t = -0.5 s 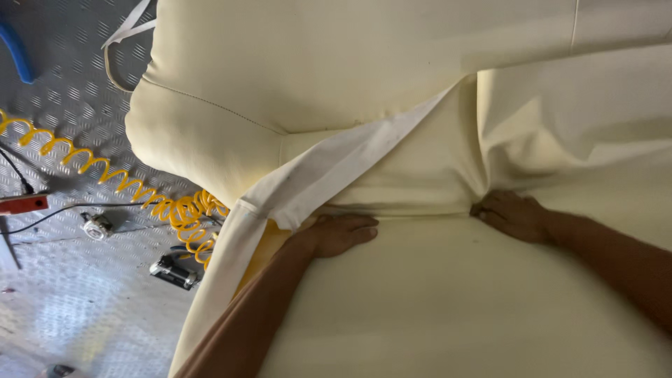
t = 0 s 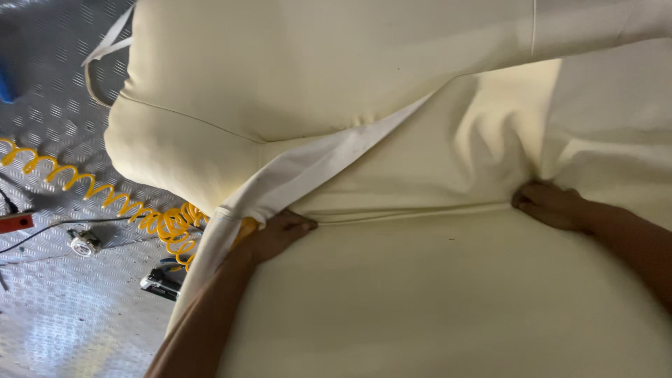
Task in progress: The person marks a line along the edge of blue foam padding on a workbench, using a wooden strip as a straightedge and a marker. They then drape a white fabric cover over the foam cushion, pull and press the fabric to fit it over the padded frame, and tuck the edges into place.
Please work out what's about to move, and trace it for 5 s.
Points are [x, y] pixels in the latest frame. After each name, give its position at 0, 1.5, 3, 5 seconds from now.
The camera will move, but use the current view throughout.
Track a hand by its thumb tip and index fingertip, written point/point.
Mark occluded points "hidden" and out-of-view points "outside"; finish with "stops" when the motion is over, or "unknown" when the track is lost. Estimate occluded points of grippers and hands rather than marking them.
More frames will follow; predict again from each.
cream-white fabric cover: [441, 184] [412, 192] outside hidden
left hand: [309, 228]/[314, 226] [264, 235]/[265, 226] outside outside
right hand: [513, 207]/[510, 207] [346, 270]/[331, 251] outside unknown

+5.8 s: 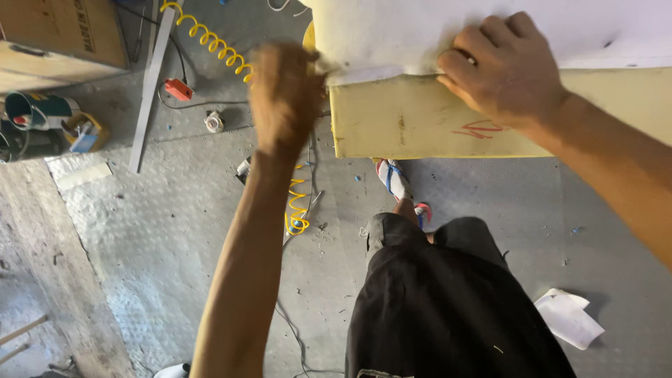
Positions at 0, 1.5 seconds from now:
cream-white fabric cover: [472, 31] [396, 44]
left hand: [323, 65]/[309, 48] [338, 86]/[344, 78]
right hand: [448, 78]/[456, 66] [456, 59]/[451, 60]

